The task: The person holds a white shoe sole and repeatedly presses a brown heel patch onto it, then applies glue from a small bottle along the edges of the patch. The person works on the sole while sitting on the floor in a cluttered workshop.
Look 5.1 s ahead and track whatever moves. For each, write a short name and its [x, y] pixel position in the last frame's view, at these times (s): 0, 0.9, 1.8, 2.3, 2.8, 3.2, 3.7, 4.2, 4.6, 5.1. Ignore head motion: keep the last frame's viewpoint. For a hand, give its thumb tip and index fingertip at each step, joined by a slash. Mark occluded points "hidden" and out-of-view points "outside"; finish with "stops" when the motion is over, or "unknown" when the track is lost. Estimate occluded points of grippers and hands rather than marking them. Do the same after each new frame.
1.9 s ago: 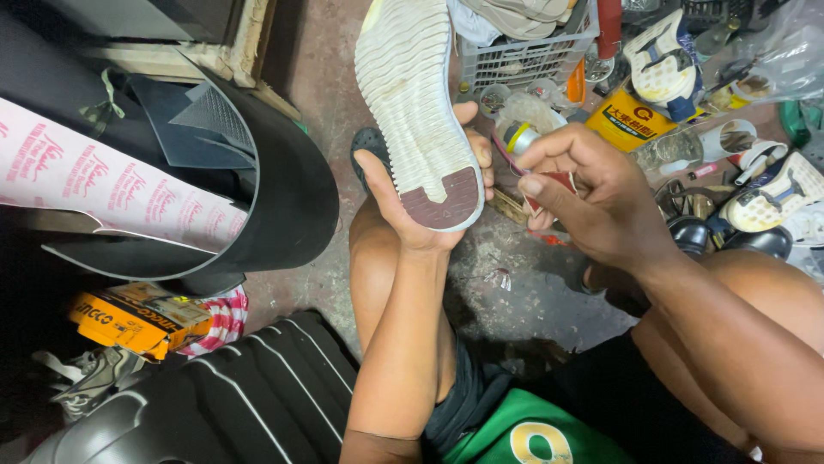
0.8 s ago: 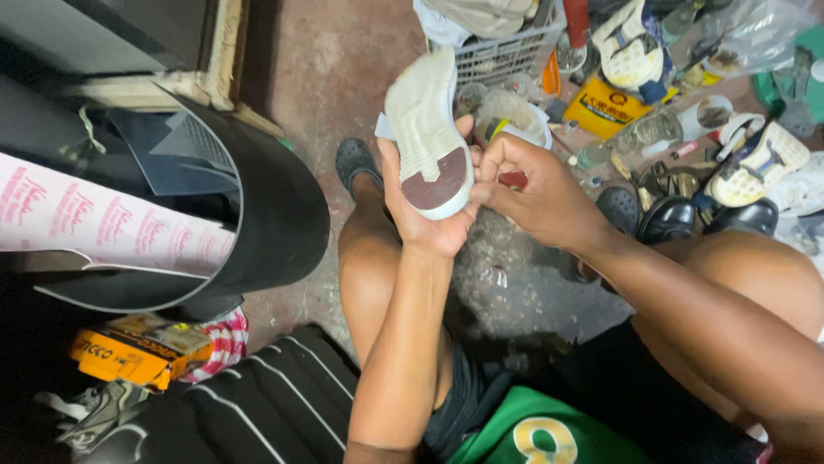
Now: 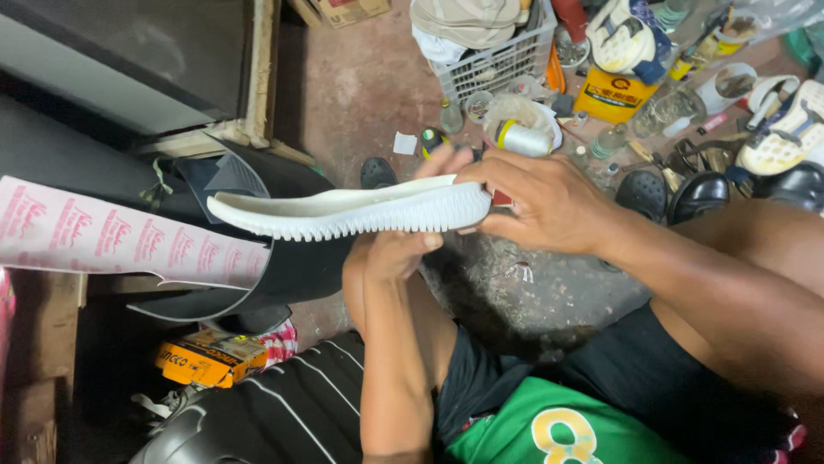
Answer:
white ribbed shoe sole: [354, 213] [503, 204] [445, 193] [425, 199] [440, 196] [440, 193] [450, 211] [394, 210] [346, 209] [333, 203]
small red sandpaper piece: [501, 198] [546, 180] [498, 154] [470, 175] [470, 168] [468, 151] [479, 172] [509, 158] [461, 162] [435, 164]
left hand: [434, 244]/[445, 155] [487, 182]/[521, 176] [390, 168]/[440, 118] [386, 161]/[416, 128] [412, 153]/[415, 131] [423, 155]/[414, 134] [415, 147]/[427, 134] [297, 173]/[364, 133] [246, 206]/[311, 159] [236, 202]/[298, 154]
right hand: [478, 228]/[463, 180] [524, 216]/[504, 152] [473, 181]/[460, 150] [454, 180]/[450, 158] [447, 170]/[452, 155] [449, 159]/[452, 143] [448, 176]/[449, 157] [481, 176]/[479, 160] [465, 182]/[464, 145] [526, 257]/[527, 242]

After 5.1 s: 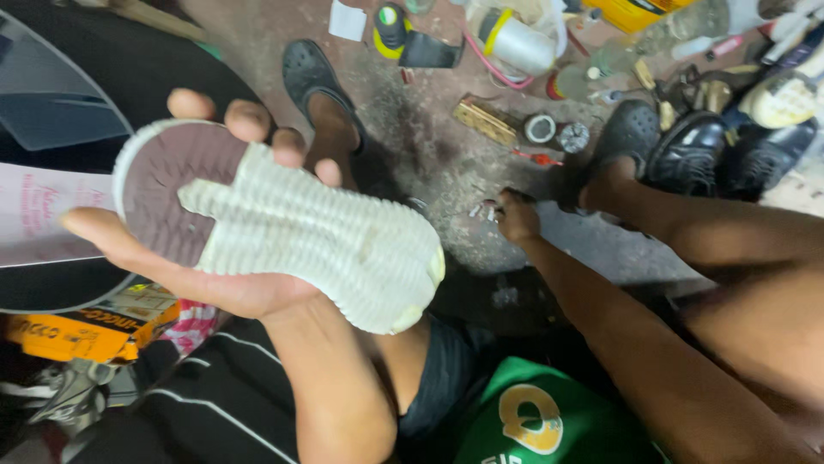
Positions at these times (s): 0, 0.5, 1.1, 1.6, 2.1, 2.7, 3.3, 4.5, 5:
white ribbed shoe sole: [283, 226] [301, 224] [306, 229] [266, 244] [264, 323] [295, 312] [297, 282] [270, 289] [180, 326]
brown U-shaped rubber patch: [484, 211] [484, 211] [485, 209] [488, 209] [545, 261] [458, 333] [488, 284] [510, 206] [498, 215]
left hand: [76, 230]/[202, 142] [106, 223]/[191, 142] [75, 246]/[173, 155] [59, 262]/[106, 156] [60, 367]/[63, 290] [88, 335]/[101, 258] [105, 291]/[136, 209] [74, 319]/[125, 232] [22, 389]/[62, 300]
right hand: [498, 214]/[500, 197] [485, 203]/[488, 198] [482, 200]/[483, 198] [481, 202]/[487, 194] [558, 296]/[555, 243] [484, 365]/[468, 315] [506, 331]/[506, 289] [499, 221]/[503, 208] [486, 234]/[488, 212]

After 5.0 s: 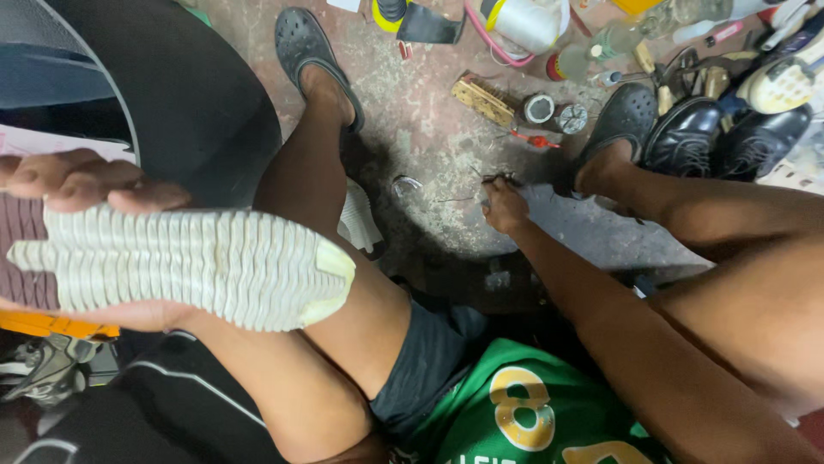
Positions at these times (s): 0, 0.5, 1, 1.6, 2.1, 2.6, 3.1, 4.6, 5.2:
white ribbed shoe sole: [167, 264] [220, 286] [203, 259] [312, 258] [427, 323] [614, 324] [629, 227] [612, 277] [602, 274]
brown U-shaped rubber patch: [407, 184] [425, 187] [425, 176] [553, 329] [563, 365] [610, 268] [815, 260] [737, 273] [709, 266]
left hand: outside/[38, 225] [50, 214]/[69, 208] outside/[60, 171] [96, 302]/[118, 185] [245, 389]/[257, 298] [567, 348]/[622, 244] [630, 307]/[592, 151] [581, 245]/[570, 223] [583, 245]/[566, 225]
right hand: [482, 203]/[485, 180] [428, 193]/[422, 171] [417, 180]/[427, 171] [566, 329]/[510, 277] [583, 339]/[536, 295] [597, 258]/[585, 249] [765, 260]/[749, 195] [721, 230]/[666, 214] [707, 231]/[656, 200]

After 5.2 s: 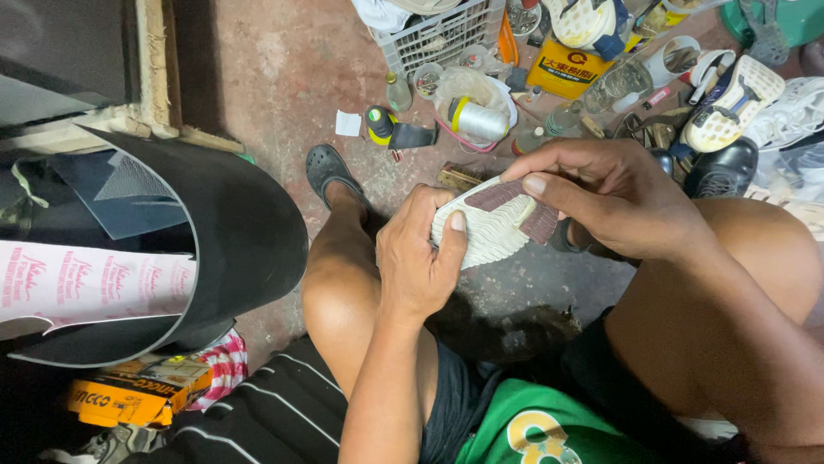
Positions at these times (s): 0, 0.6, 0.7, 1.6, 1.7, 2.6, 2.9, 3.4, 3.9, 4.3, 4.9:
white ribbed shoe sole: [484, 232] [487, 235] [485, 239] [476, 221] [476, 226] [473, 231] [473, 236] [477, 240] [474, 239] [465, 231] [461, 229]
brown U-shaped rubber patch: [518, 200] [510, 204] [507, 205] [501, 200] [500, 198] [497, 198] [494, 200] [498, 205] [492, 202] [489, 189] [485, 185]
left hand: [460, 212]/[455, 206] [471, 217]/[456, 212] [468, 211]/[452, 217] [455, 198]/[439, 201] [444, 197]/[443, 202] [439, 200]/[439, 208] [450, 206]/[445, 211] [461, 210]/[444, 223] [458, 205]/[442, 217] [447, 198]/[431, 216] [444, 196]/[427, 214]
right hand: [532, 188]/[506, 180] [522, 198]/[503, 184] [519, 202]/[500, 188] [508, 206]/[507, 191] [512, 201]/[506, 184] [512, 197]/[496, 183] [505, 202]/[492, 184] [497, 204]/[494, 198] [498, 202]/[487, 188] [510, 208]/[498, 169] [505, 205]/[497, 165]

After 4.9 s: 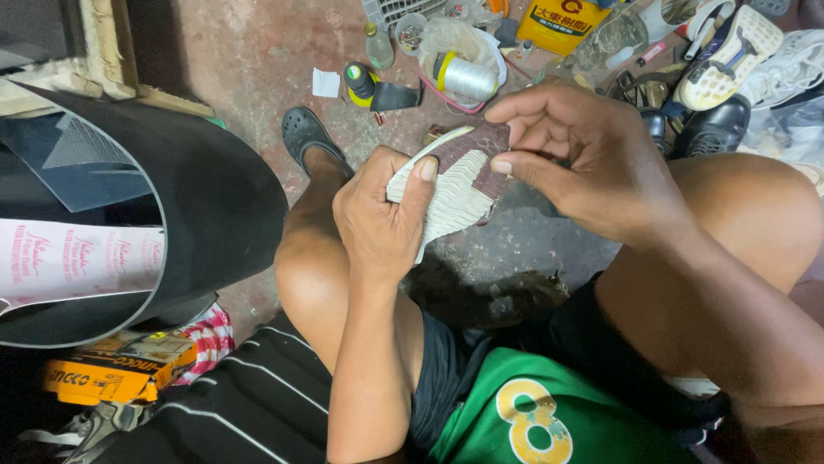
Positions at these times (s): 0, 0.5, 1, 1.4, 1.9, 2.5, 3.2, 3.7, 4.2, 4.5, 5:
white ribbed shoe sole: [451, 196] [455, 187] [459, 190] [471, 190] [475, 196] [463, 201] [449, 195] [447, 205] [441, 200] [435, 188] [440, 185]
brown U-shaped rubber patch: [476, 146] [475, 134] [469, 131] [472, 133] [471, 132] [455, 129] [438, 126] [430, 125] [399, 134] [388, 144] [387, 179]
left hand: [431, 159]/[413, 180] [427, 158]/[413, 177] [421, 163]/[419, 178] [444, 162]/[434, 151] [450, 158]/[452, 152] [435, 152]/[433, 142] [414, 160]/[414, 133] [406, 162]/[410, 132] [404, 166]/[397, 143] [413, 167]/[396, 153] [415, 202]/[411, 176]
right hand: [498, 167]/[490, 122] [502, 154]/[505, 105] [504, 151]/[515, 98] [495, 174]/[485, 161] [488, 157]/[486, 159] [473, 165]/[508, 176] [477, 137]/[462, 161] [482, 142]/[453, 150] [462, 191]/[445, 185] [457, 197]/[446, 176] [479, 209]/[461, 171]

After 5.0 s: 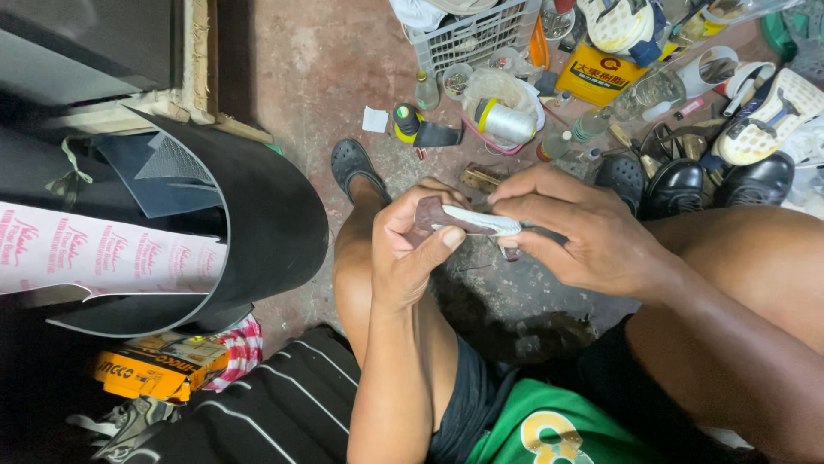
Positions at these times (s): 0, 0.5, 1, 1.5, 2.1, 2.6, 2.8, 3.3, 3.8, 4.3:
white ribbed shoe sole: [479, 223] [489, 226] [494, 220] [501, 218] [493, 217] [481, 216] [437, 262] [418, 231] [434, 234] [435, 244]
brown U-shaped rubber patch: [434, 214] [446, 219] [488, 176] [500, 163] [491, 165] [461, 164] hidden hidden hidden hidden
left hand: [457, 235]/[454, 213] [463, 231]/[460, 218] [447, 200]/[461, 189] [471, 205]/[470, 176] [465, 206]/[447, 162] [433, 214]/[414, 166] [347, 219]/[364, 183] [290, 226]/[345, 154] [352, 187]/[337, 173] [342, 194]/[335, 187]
right hand: [511, 247]/[498, 213] [517, 255]/[499, 212] [519, 211]/[511, 194] [520, 193]/[520, 186] [523, 185]/[517, 190] [548, 186]/[506, 155] [527, 227]/[480, 205] [472, 280]/[463, 245] [491, 282]/[479, 247] [493, 283]/[477, 253]

